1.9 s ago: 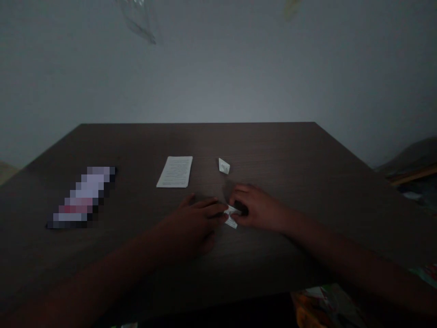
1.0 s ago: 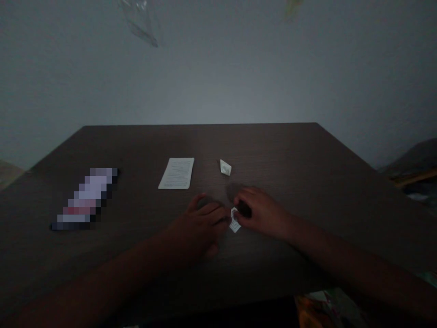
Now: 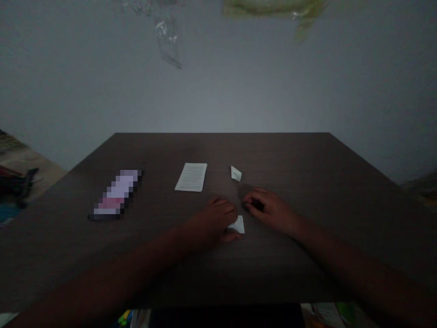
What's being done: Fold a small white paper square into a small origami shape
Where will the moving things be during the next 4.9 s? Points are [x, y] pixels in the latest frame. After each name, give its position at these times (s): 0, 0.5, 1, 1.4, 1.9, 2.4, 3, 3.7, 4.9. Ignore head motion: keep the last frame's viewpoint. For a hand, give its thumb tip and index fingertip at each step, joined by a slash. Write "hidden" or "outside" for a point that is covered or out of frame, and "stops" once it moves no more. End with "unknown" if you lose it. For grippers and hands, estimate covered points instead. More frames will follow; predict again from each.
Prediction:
small white folded paper: [237, 224] [237, 221] [237, 213] [238, 220] [233, 222] [235, 220] [234, 215] [235, 213] [240, 211]
left hand: [236, 232]/[233, 224] [231, 224]/[242, 212] [227, 210]/[234, 203] [227, 215]/[235, 219] [225, 216]/[231, 219] [229, 225]/[229, 228] [224, 217]/[225, 221] [223, 213]/[226, 218] [228, 213]/[231, 216]
right hand: [246, 205]/[244, 207] [237, 233]/[237, 220] [238, 217]/[233, 209] [248, 219]/[240, 220] [240, 225]/[239, 227] [236, 228]/[236, 230] [236, 216]/[240, 221] [235, 218]/[239, 221] [239, 210]/[247, 211]

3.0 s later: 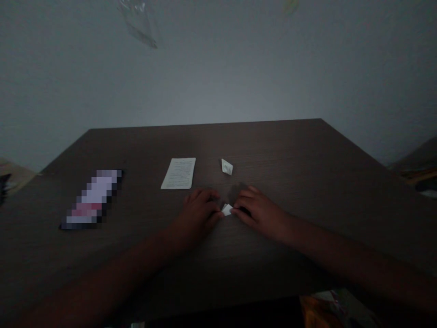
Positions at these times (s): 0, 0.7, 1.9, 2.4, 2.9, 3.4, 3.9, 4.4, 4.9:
left hand: [217, 214]/[218, 217] [216, 210]/[219, 214] [220, 210]/[224, 213] [220, 209]/[224, 213] [223, 215]/[225, 214] [217, 208]/[222, 212] [222, 211]/[227, 212] [216, 214]/[220, 218] [215, 214]/[216, 218]
right hand: [229, 211]/[234, 217] [228, 214]/[233, 217] [231, 206]/[240, 206] [232, 205]/[241, 207] [233, 209]/[237, 212] [228, 210]/[230, 209] [228, 211]/[228, 217] [226, 210]/[226, 214] [226, 218]/[226, 220]

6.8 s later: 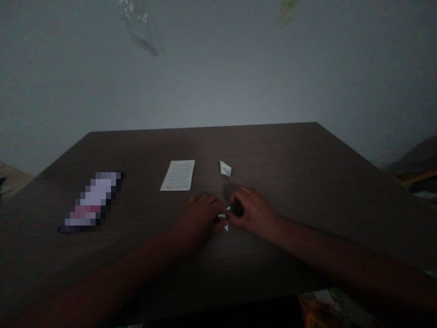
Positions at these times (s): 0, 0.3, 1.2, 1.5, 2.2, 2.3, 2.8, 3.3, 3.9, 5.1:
small white folded paper: [225, 218] [227, 217] [228, 217] [228, 218] [227, 216] [227, 217] [226, 215] [221, 205] [227, 210] [229, 212]
left hand: [220, 222]/[223, 219] [220, 219]/[221, 217] [220, 221]/[221, 224] [220, 221]/[221, 222] [222, 221]/[222, 222] [222, 221]/[222, 221] [222, 221]/[223, 220] [217, 211]/[219, 203] [222, 211]/[225, 203] [223, 213]/[229, 207]
right hand: [227, 213]/[229, 206] [232, 203]/[233, 201] [232, 210]/[231, 214] [229, 217]/[233, 218] [231, 206]/[232, 204] [232, 203]/[233, 201] [233, 207]/[230, 207] [236, 202]/[233, 204] [226, 210]/[226, 208] [228, 210]/[227, 208]

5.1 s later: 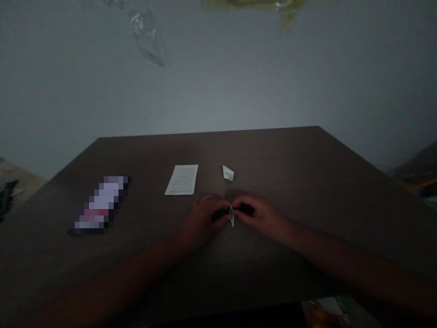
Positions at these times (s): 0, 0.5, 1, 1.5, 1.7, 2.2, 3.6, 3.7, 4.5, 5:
left hand: [226, 215]/[231, 210] [229, 215]/[231, 209] [229, 215]/[232, 210] [226, 215]/[232, 208] [224, 214]/[231, 208] [224, 216]/[230, 210] [217, 218]/[229, 223] [217, 218]/[229, 224] [216, 244]/[229, 231] [218, 237]/[233, 215]
right hand: [231, 213]/[230, 211] [230, 215]/[230, 212] [229, 214]/[230, 211] [232, 214]/[230, 211] [233, 213]/[230, 212] [233, 214]/[229, 213] [237, 220]/[228, 226] [237, 221]/[226, 226] [243, 231]/[233, 233] [242, 215]/[231, 212]

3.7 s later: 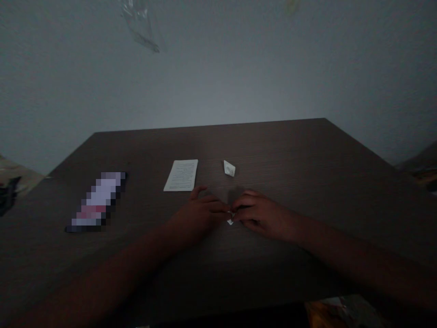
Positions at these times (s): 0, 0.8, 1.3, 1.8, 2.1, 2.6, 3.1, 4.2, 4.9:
small white folded paper: [231, 218] [230, 218] [232, 204] stops
left hand: [218, 214]/[230, 221] [217, 241]/[230, 227] [219, 233]/[234, 212] [218, 229]/[234, 213] [214, 230]/[232, 218] [215, 234]/[234, 217] [218, 235]/[233, 218] [222, 209]/[227, 199] [223, 204]/[225, 205]
right hand: [238, 218]/[227, 222] [244, 228]/[234, 230] [244, 211]/[231, 208] [240, 210]/[230, 211] [235, 208]/[230, 209] [231, 207]/[233, 209] [235, 206]/[234, 208] [232, 210]/[229, 207] [230, 205]/[233, 204]

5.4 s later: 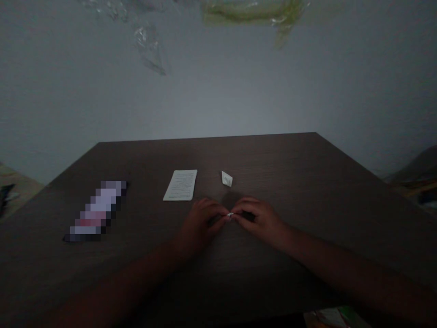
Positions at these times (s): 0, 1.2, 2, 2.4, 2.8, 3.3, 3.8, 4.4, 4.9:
small white folded paper: [230, 215] [228, 205] [231, 212] [233, 216] [230, 215] [231, 217] stops
left hand: [225, 215]/[228, 219] [212, 208]/[211, 212] [222, 217]/[226, 216] [225, 221]/[228, 223] [227, 219]/[219, 212] [230, 224]/[227, 223] [228, 222]/[223, 219] [227, 226]/[228, 234] [223, 231]/[230, 233]
right hand: [229, 217]/[228, 221] [236, 204]/[238, 207] [236, 212]/[236, 214] [231, 223]/[229, 214] [229, 221]/[236, 212] [229, 223]/[227, 215] [228, 216]/[229, 219] [231, 214]/[231, 209] [231, 221]/[232, 218]

